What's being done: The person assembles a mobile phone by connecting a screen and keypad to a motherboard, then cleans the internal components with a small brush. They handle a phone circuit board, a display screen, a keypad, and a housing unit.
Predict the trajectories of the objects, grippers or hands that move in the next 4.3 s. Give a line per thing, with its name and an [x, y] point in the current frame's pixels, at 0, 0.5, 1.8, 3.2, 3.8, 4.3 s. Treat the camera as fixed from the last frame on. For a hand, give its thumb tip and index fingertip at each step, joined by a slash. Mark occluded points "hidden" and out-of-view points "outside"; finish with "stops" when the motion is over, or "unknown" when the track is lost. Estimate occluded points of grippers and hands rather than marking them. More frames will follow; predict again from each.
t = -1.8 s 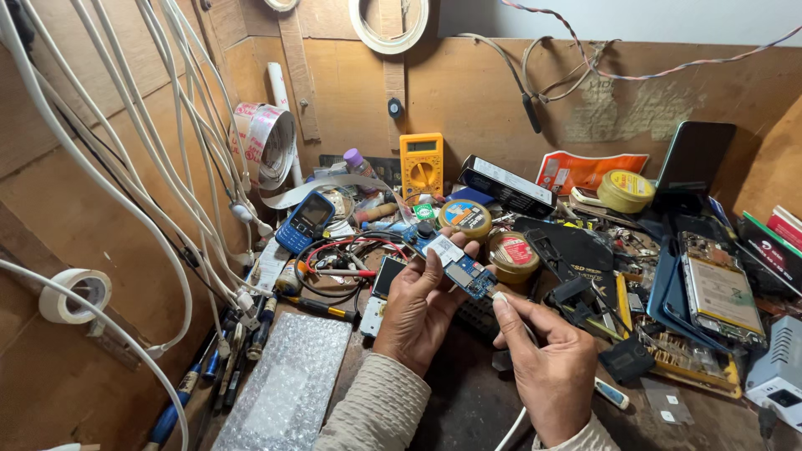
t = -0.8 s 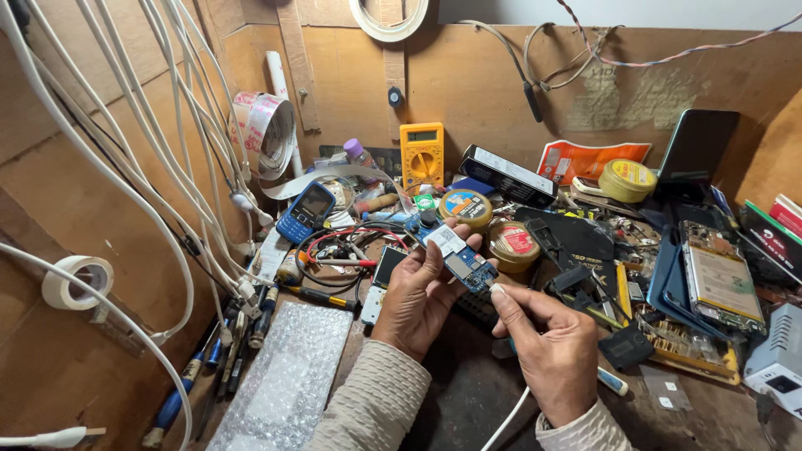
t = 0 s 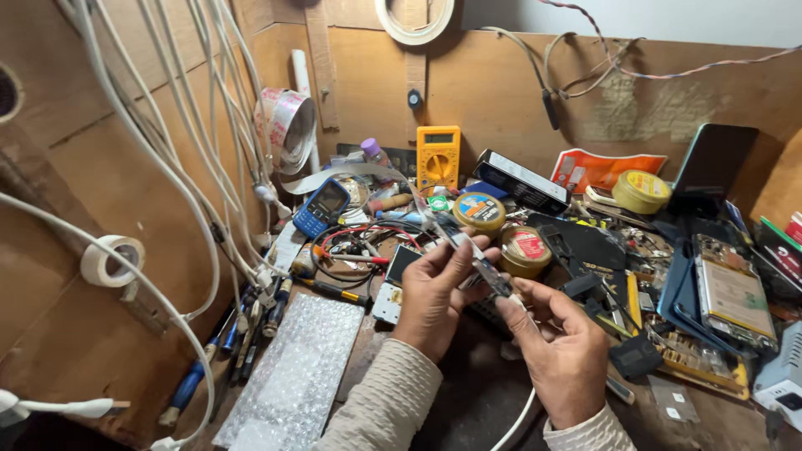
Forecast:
blue phone circuit board with screen: [479, 261] [473, 264] [493, 260] stops
white charging cable: [529, 403] [525, 407] [535, 386] [522, 385] stops
left hand: [463, 246]/[473, 232] [470, 249]/[476, 242] [475, 266]/[475, 243] [487, 277]/[469, 237] stops
right hand: [506, 305]/[516, 281] [500, 305]/[506, 288] [529, 297]/[527, 292] stops

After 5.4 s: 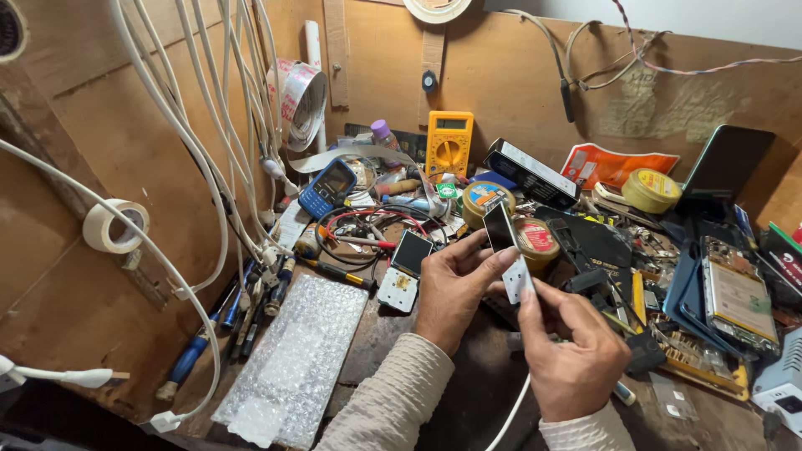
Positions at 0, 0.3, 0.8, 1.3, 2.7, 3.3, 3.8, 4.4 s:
blue phone circuit board with screen: [508, 251] [499, 251] [491, 253] [496, 251] [504, 265] [508, 264] [511, 269] [518, 267]
white charging cable: [523, 393] [514, 390] [508, 381] [508, 378] [508, 394] stops
left hand: [506, 255]/[489, 230] [508, 250]/[488, 232] [504, 250]/[487, 231] [491, 246]/[490, 226] [498, 258]/[499, 247] [501, 264]/[502, 248] [506, 283]/[505, 252] [512, 275]/[508, 251]

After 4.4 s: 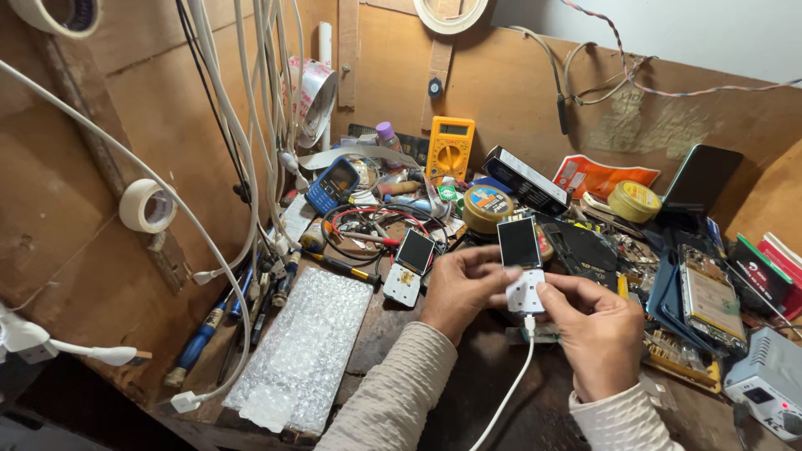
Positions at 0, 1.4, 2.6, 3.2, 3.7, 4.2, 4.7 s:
blue phone circuit board with screen: [521, 266] [510, 264] [516, 266] [515, 263] [510, 260] [507, 259] [499, 261]
white charging cable: [515, 385] [526, 388] [530, 394] [530, 394] [520, 390] [513, 388] [506, 391]
left hand: [516, 273]/[510, 251] [502, 247]/[526, 239] [504, 247]/[522, 245] [498, 245]/[522, 237] [490, 246]/[524, 223] [484, 242]/[526, 229] [476, 237]/[515, 234]
right hand: [542, 286]/[539, 277] [550, 261]/[548, 239] [519, 235]/[518, 224] [533, 234]/[535, 217] [540, 323]/[526, 324] [522, 330]/[509, 333] [517, 322]/[500, 332]

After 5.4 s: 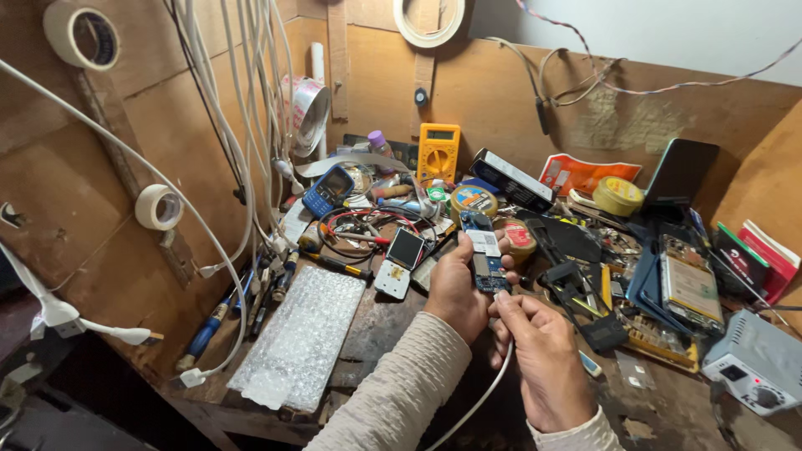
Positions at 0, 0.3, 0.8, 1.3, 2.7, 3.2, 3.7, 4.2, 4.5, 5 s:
blue phone circuit board with screen: [484, 253] [488, 255] [454, 217] [397, 213] [330, 213] [348, 249] [396, 246] [488, 302] [502, 302] [499, 293]
white charging cable: [497, 377] [508, 385] [510, 393] [465, 358] [372, 167] [366, 196] [327, 290] stops
left hand: [460, 235]/[500, 231] [466, 234]/[505, 229] [435, 189]/[466, 190] [371, 188]/[419, 183] [299, 193]/[345, 183] [326, 229]/[362, 225] [373, 224]/[408, 232] [470, 266]/[502, 295] [459, 310]/[470, 298] [454, 319]/[455, 311]
right hand: [503, 297]/[491, 316] [507, 299]/[498, 320] [514, 307]/[503, 321] [488, 245]/[482, 257] [404, 162]/[390, 170] [412, 187]/[409, 185] [456, 225]/[445, 229] [512, 283]/[510, 289] [527, 289]/[528, 296] [517, 286]/[519, 292]

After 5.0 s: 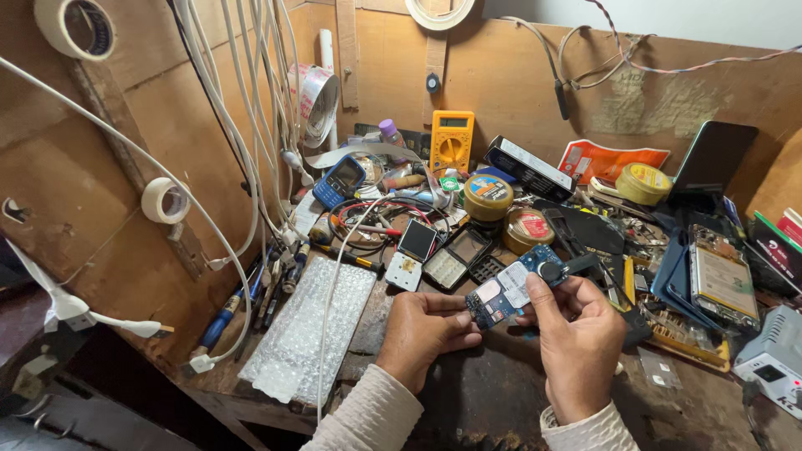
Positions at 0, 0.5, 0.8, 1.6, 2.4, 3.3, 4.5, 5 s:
blue phone circuit board with screen: [514, 287] [510, 287] [512, 288] [506, 301] [486, 334] [482, 339] [481, 331] [481, 339]
left hand: [467, 314]/[467, 305] [467, 316]/[467, 307] [466, 316]/[466, 308] [459, 287]/[462, 276] [479, 310]/[474, 306] [478, 315]/[470, 310] [472, 308]/[465, 305] [450, 269]/[437, 264]
right hand: [534, 281]/[535, 286] [523, 278]/[529, 292] [528, 279]/[530, 291] [530, 286]/[526, 294] [500, 314]/[493, 310] [490, 308]/[485, 287] [503, 322]/[496, 324] [494, 330]/[497, 336]

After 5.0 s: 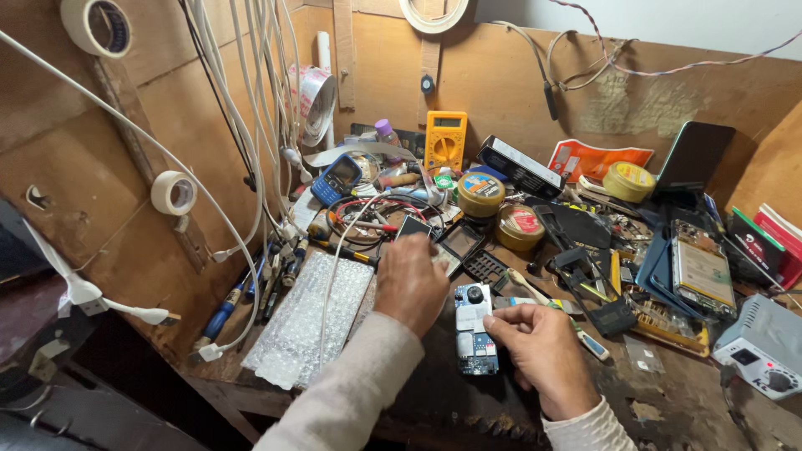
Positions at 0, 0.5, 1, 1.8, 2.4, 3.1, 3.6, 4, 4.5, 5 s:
black phone front housing: [455, 247] [460, 249] [457, 238] [477, 252] [468, 255] [461, 233] [439, 227] [445, 234] stops
grey rubber phone keypad: [446, 261] [449, 259] [452, 258] [476, 279] [489, 288] [489, 294] [514, 289] [528, 287] [499, 295] [470, 266]
left hand: [446, 262]/[433, 258] [440, 257]/[430, 246] [447, 247]/[445, 258] [458, 265]/[468, 260] [459, 264]/[465, 259] [450, 253]/[454, 236] [429, 226]/[419, 217] [431, 235]/[426, 223] [479, 257]/[478, 291] [466, 272]/[462, 243]
right hand: [487, 320]/[490, 327] [486, 320]/[499, 326] [507, 291]/[508, 294] [493, 276]/[497, 266] [486, 289]/[492, 274] [508, 308]/[507, 301] [536, 302]/[540, 295] [540, 298]/[551, 288] [523, 308]/[522, 296] [562, 323]/[572, 317]

